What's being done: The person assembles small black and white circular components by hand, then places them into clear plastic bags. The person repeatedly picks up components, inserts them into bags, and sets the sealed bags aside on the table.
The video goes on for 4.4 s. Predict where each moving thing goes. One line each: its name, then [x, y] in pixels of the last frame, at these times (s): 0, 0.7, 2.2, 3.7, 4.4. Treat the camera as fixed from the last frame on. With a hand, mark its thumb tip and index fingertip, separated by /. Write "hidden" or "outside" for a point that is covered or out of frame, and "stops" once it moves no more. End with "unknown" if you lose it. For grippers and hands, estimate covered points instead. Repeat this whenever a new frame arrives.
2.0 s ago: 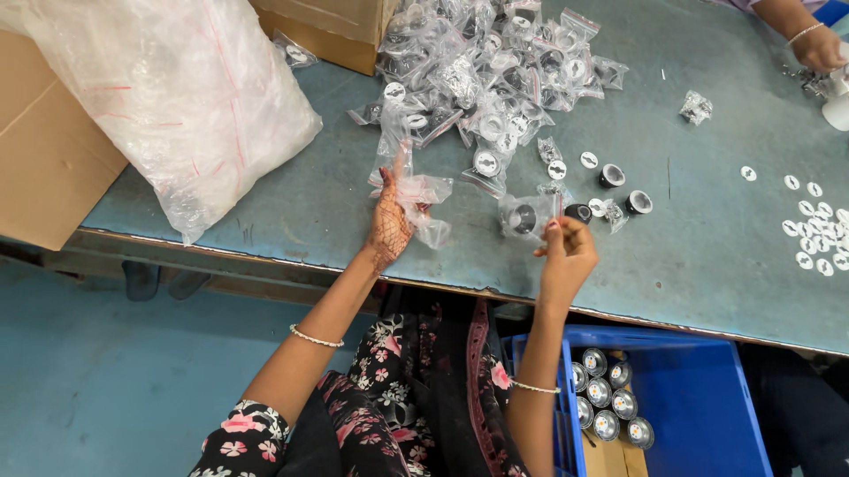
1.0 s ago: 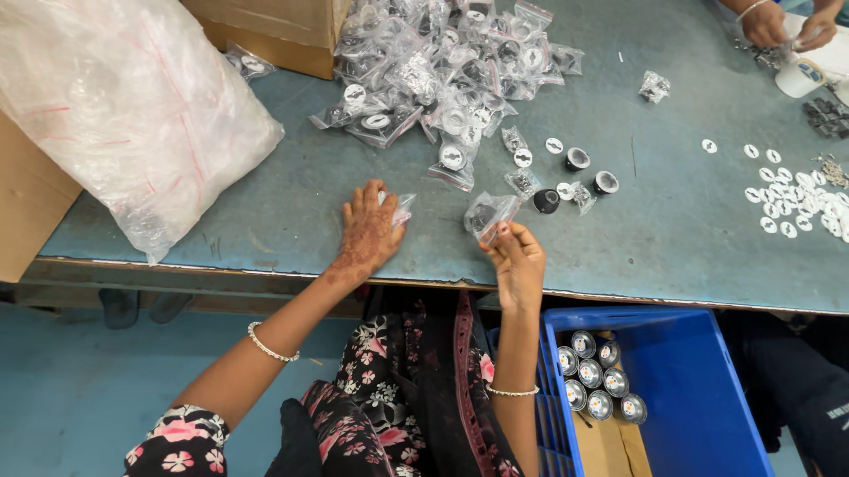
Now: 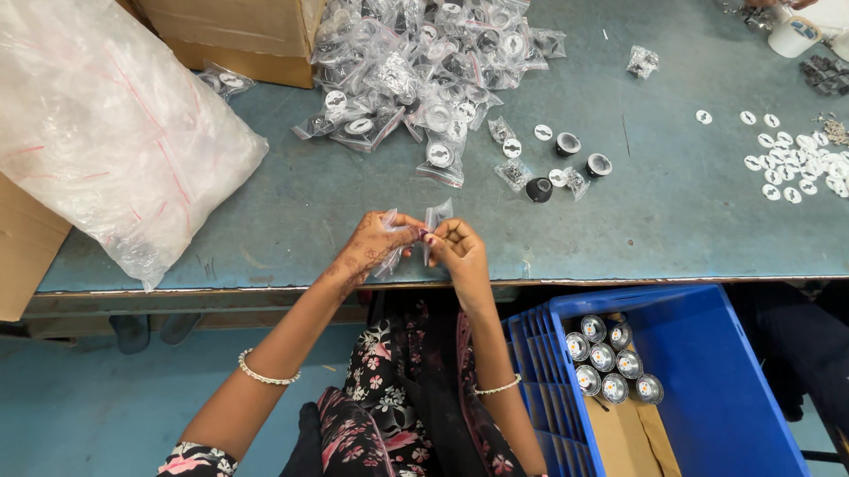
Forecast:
bunch of empty clear plastic bags: [390, 245] [403, 246] [411, 261] [388, 244] [388, 237]
clear zip bag of parts: [436, 225] [439, 230] [446, 242] [426, 229] [428, 226]
bunch of small screw packets: [513, 174] [513, 174] [513, 174] [495, 129] [617, 104]
left hand: [421, 229]/[425, 231] [433, 230]/[436, 231] [447, 253]/[441, 254] [408, 241]/[401, 238] [406, 239]/[402, 236]
right hand: [430, 238]/[436, 238] [443, 241]/[433, 244] [455, 243]/[448, 256] [501, 136]/[498, 123] [629, 89]/[623, 94]

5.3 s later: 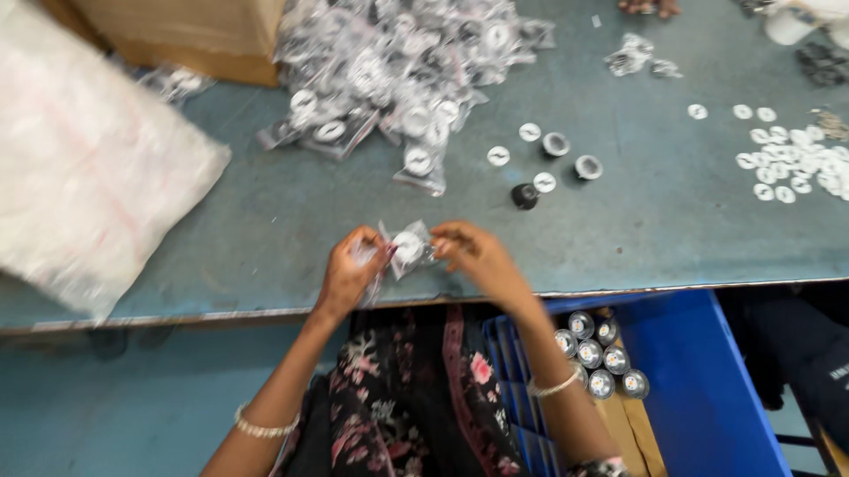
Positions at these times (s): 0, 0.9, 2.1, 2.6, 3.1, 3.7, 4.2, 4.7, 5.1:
bunch of empty clear plastic bags: [366, 262] [357, 283] [384, 293] [388, 286] [493, 204] [528, 170] [460, 180] [459, 174] [418, 131]
clear zip bag of parts: [409, 248] [400, 252] [424, 273] [426, 272] [499, 243] [584, 167] [540, 142] [494, 142] hidden
left hand: [390, 250]/[383, 252] [379, 260]/[382, 257] [426, 285]/[413, 288] [421, 260]/[420, 273] [493, 223]/[487, 205] [550, 160]/[540, 163] [480, 171]/[479, 167] [474, 138]/[480, 141] [409, 107]/[431, 103]
right hand: [444, 246]/[435, 236] [395, 277]/[389, 263] [437, 266]/[428, 275] [442, 266]/[431, 279] [517, 249]/[515, 263] [614, 165]/[595, 169] [562, 131]/[564, 130] [511, 134]/[503, 138] [521, 138]/[519, 113]

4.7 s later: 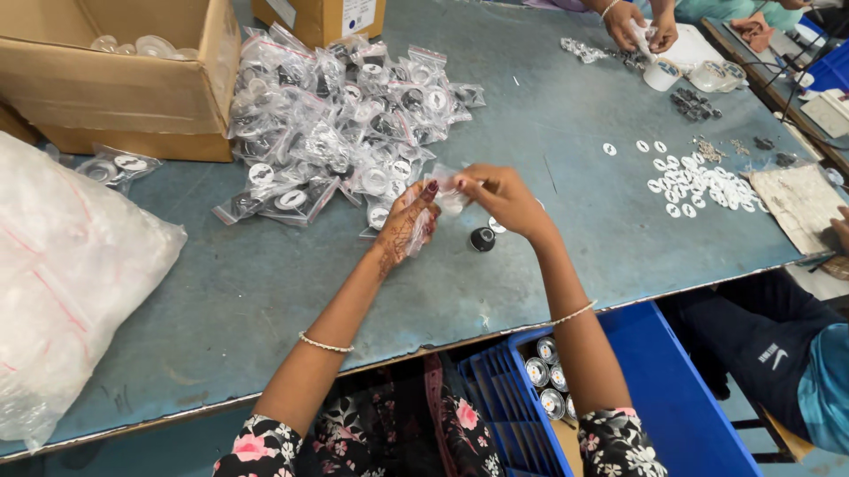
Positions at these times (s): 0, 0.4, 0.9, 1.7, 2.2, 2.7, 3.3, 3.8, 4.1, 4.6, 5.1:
bunch of empty clear plastic bags: [419, 225] [376, 191] [355, 224] [379, 263] [366, 300] [356, 307] [370, 328] [379, 338] [366, 339] [354, 337] [377, 330]
clear zip bag of parts: [378, 217] [378, 217] [378, 215] [406, 238] [399, 295] [386, 292] [407, 300] [404, 303] [403, 300] [395, 329] [403, 318]
small screw packet: hidden [463, 171] [496, 155] hidden hidden hidden hidden hidden hidden hidden hidden
left hand: [429, 191]/[434, 192] [365, 171]/[384, 164] [374, 182]/[356, 182] [389, 240]/[390, 241] [384, 277]/[373, 263] [389, 287]/[386, 286] [396, 299]/[401, 301] [398, 298]/[405, 302] [389, 299]/[397, 305] [377, 304]/[374, 311] [403, 307]/[389, 278]
right hand: [464, 185]/[457, 188] [467, 181]/[460, 159] [506, 157]/[506, 161] [422, 266]/[423, 235] [405, 275]/[401, 266] [401, 283]/[399, 289] [418, 293]/[410, 307] [415, 295]/[402, 308] [417, 297]/[404, 310] [429, 335]/[444, 339] [437, 331]/[444, 332]

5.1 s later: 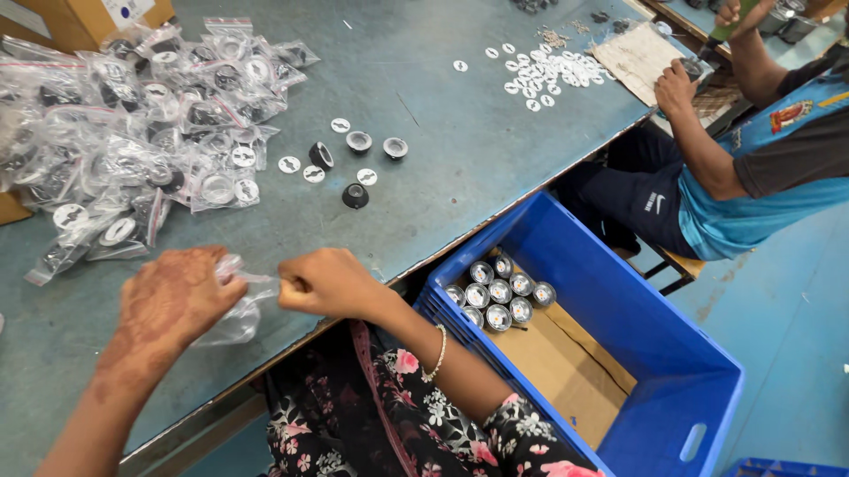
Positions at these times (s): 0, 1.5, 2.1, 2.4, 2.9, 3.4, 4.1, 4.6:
bunch of empty clear plastic bags: [228, 313] [239, 241] [244, 246] [242, 251] [209, 216] [216, 210] [208, 226] [211, 224]
clear zip bag of parts: [257, 291] [275, 183] [281, 177] [255, 194] [209, 175] hidden hidden hidden
small screw packet: hidden hidden [276, 210] [272, 213] [280, 209] [285, 204] [401, 58] hidden
black cup with clear lens: hidden hidden [223, 272] [223, 272] [300, 236] [341, 230] stops
left hand: [243, 281]/[226, 260] [251, 211]/[252, 215] [262, 214]/[261, 217] [257, 216]/[255, 187] [190, 187]/[202, 175] [200, 184]/[208, 179] [205, 203]/[215, 191] [202, 181]/[205, 187]
right hand: [291, 290]/[304, 289] [284, 153]/[288, 154] [297, 141]/[301, 140] [257, 161]/[258, 158] [298, 242]/[298, 232] [294, 215]/[284, 187] [402, 62]/[398, 62] [233, 165]/[225, 136]

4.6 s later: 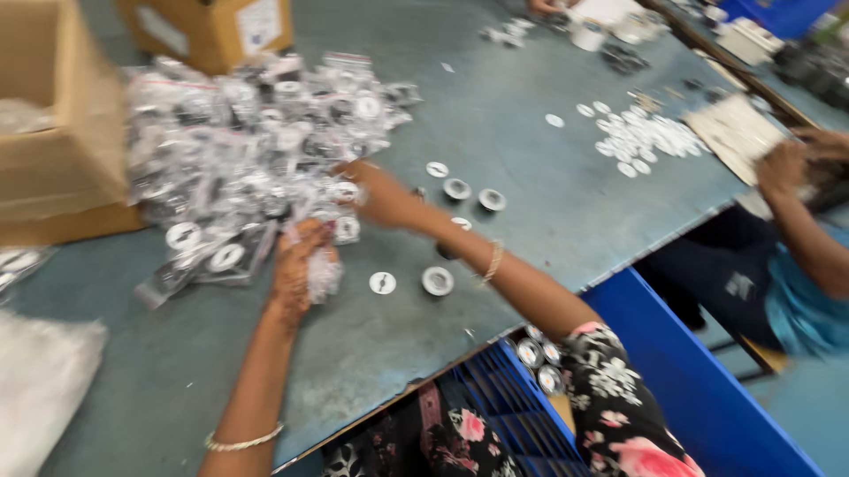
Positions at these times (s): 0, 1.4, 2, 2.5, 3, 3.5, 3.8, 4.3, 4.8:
bunch of empty clear plastic bags: [321, 269] [328, 280] [336, 303] [340, 308] [345, 306] [348, 275] [366, 283] [364, 284] [372, 282]
clear zip bag of parts: [340, 189] [418, 256] [389, 301] [380, 278] [383, 270] [374, 292] [384, 245] [414, 248] [426, 230]
left hand: [321, 224]/[320, 229] [353, 244]/[349, 226] [364, 288]/[365, 275] [368, 284]/[366, 280] [377, 278]/[371, 278] [360, 264]/[346, 253] [367, 257]/[361, 241] [371, 252]/[366, 251] [371, 255]/[358, 251]
right hand: [341, 204]/[338, 174] [435, 252]/[429, 235] [386, 288]/[389, 258] [391, 260]/[402, 254] [396, 265]/[386, 281] [396, 297]/[407, 299] [415, 283]/[398, 270] [450, 248]/[438, 246] [437, 206]/[445, 206]

